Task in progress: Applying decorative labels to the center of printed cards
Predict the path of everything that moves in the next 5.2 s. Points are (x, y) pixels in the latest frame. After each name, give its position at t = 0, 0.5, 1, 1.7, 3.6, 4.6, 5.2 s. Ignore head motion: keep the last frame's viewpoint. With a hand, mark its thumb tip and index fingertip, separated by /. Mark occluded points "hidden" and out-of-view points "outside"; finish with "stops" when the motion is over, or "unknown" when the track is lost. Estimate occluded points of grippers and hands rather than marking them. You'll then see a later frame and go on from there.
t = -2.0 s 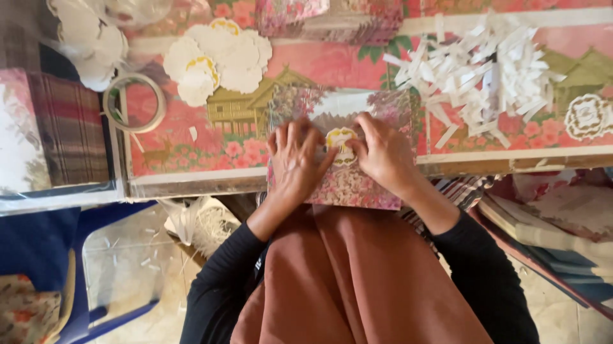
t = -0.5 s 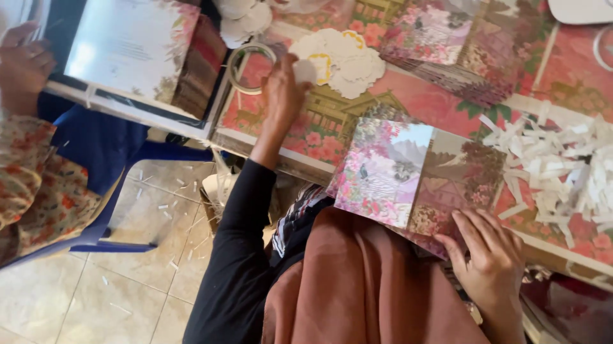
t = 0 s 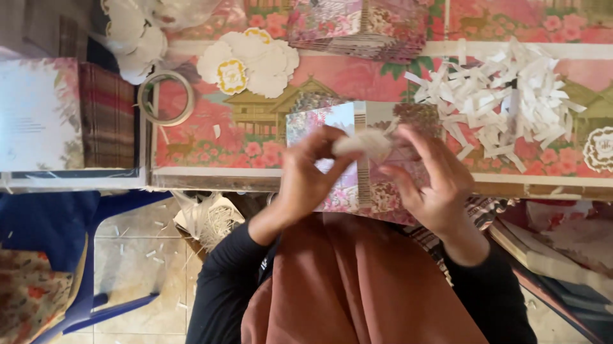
white and gold scalloped label: (364, 145) (398, 147) (405, 144) (391, 132) (361, 158) (351, 167) (351, 167)
floral gatefold card: (359, 161) (359, 161) (359, 161) (367, 154) (367, 160) (351, 174) (351, 174)
floral gatefold card: hidden hidden hidden hidden hidden (373, 116) (390, 124)
left hand: (356, 153)/(342, 141) (394, 163)/(390, 164) (399, 164)/(404, 156) (376, 157)/(367, 130) (357, 159)/(334, 151) (307, 123)/(298, 106) (303, 172)/(298, 159)
right hand: (387, 164)/(407, 135) (405, 142)/(408, 133) (410, 147)/(413, 147) (407, 146)/(410, 146) unknown

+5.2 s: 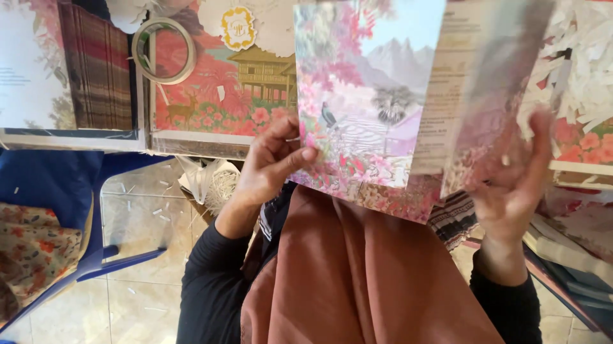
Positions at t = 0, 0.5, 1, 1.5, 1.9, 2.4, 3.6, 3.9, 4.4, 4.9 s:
white and gold scalloped label: (238, 28) (238, 28) (238, 28) (238, 28) (241, 26) (201, 10) (439, 145) (436, 130) (423, 108) (395, 128)
floral gatefold card: hidden (407, 103) (402, 77) (380, 134) (384, 136) (384, 136) (384, 136) (384, 136) (384, 136) (384, 128)
floral gatefold card: (421, 100) (512, 21) hidden hidden hidden hidden hidden hidden hidden hidden
left hand: (315, 151)/(310, 136) (357, 150)/(340, 91) (372, 195)/(377, 157) (286, 103)/(285, 99) (231, 34)/(224, 33) (204, 27)/(207, 35) (434, 160)/(447, 138) (430, 153)/(434, 148) (406, 126)/(397, 140) (363, 122)/(362, 124)
right hand: (466, 188)/(535, 121) (587, 56)/(590, 42) (395, 152)/(426, 79) (397, 184)/(399, 154) (390, 205)/(398, 151) (397, 200)/(405, 159) (443, 131)/(454, 117) (434, 130)/(446, 121) (432, 119)/(461, 103) (399, 137)/(415, 121)

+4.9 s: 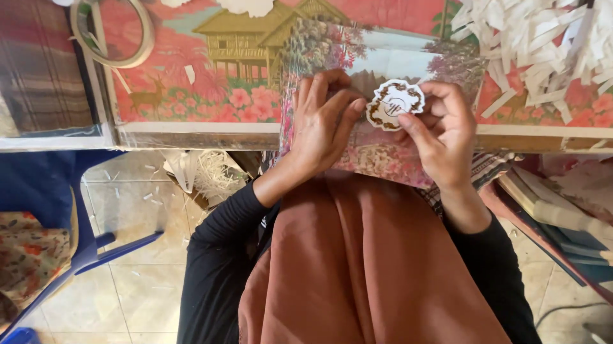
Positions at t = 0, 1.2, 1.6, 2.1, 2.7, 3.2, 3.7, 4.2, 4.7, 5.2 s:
white and gold scalloped label: (396, 104) (379, 110) (376, 104) (376, 104) hidden hidden hidden hidden hidden hidden
white and gold scalloped label: outside outside outside outside outside outside outside (274, 22) (464, 144) (449, 129)
floral gatefold card: hidden hidden hidden hidden (346, 106) (373, 124) (380, 114) (373, 116) stops
left hand: (359, 102)/(357, 103) (369, 115)/(342, 115) (365, 112)/(340, 118) (363, 109)/(338, 115) (344, 104)/(333, 96) outside outside (260, 25)/(252, 19) (436, 160)/(460, 130) (434, 143)/(450, 123)
right hand: (400, 115)/(419, 94) (425, 49)/(428, 43) unknown

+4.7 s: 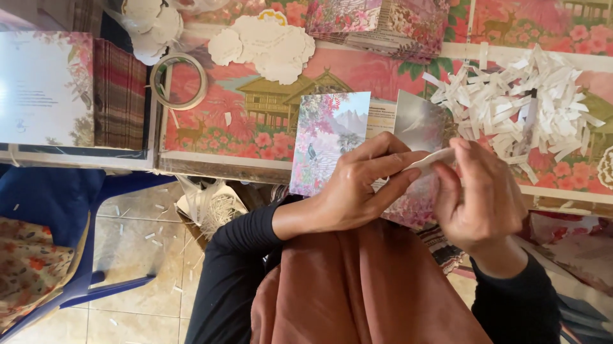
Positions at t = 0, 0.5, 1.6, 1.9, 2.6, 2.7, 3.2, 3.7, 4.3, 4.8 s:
white and gold scalloped label: (431, 160) (422, 152) (430, 154) (427, 156) (433, 153) (434, 158) (432, 143) (430, 169) (436, 150) (419, 135)
left hand: (415, 175)/(429, 153) (415, 168)/(425, 153) (420, 173)/(429, 151) (417, 169)/(426, 155) (420, 167)/(431, 148) (420, 169)/(432, 154) (417, 158)/(424, 141) (416, 171)/(427, 154) (411, 162)/(426, 145) (397, 144)/(402, 128)
right hand: (436, 162)/(460, 143) (429, 139)/(431, 134) (444, 149)/(441, 135) (440, 148)/(436, 138) (450, 147)/(444, 135) (451, 147)/(442, 140) (448, 144)/(455, 133) (445, 147)/(443, 143) (453, 148)/(447, 150) (462, 156)/(463, 158)

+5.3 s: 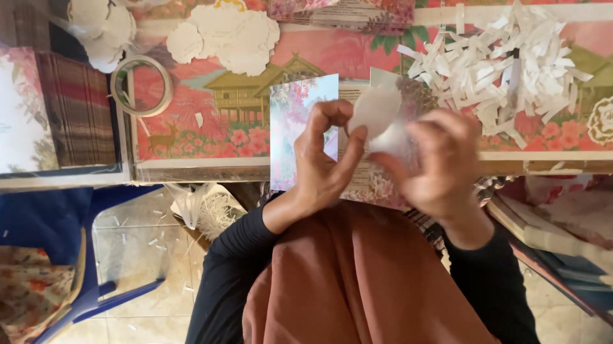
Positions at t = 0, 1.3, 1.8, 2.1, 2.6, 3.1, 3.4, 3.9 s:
white and gold scalloped label: (374, 111) (345, 139) (343, 137) (344, 137) (343, 138) hidden hidden hidden
white and gold scalloped label: (185, 43) (185, 43) (185, 43) (185, 43) (185, 43) (193, 31) (190, 39) (178, 37)
left hand: (359, 129)/(350, 115) (334, 136)/(320, 146) (334, 135)/(315, 147) (337, 138)/(313, 146) (336, 138)/(315, 143) (201, 51)/(194, 24) (201, 61)/(178, 20) (182, 38)/(176, 35)
right hand: (382, 144)/(416, 120) (354, 135)/(361, 126) (349, 134)/(355, 123) (367, 59)/(391, 72) (398, 21)/(392, 16) (376, 186)/(377, 160) (369, 198)/(381, 165) (380, 194)/(387, 165)

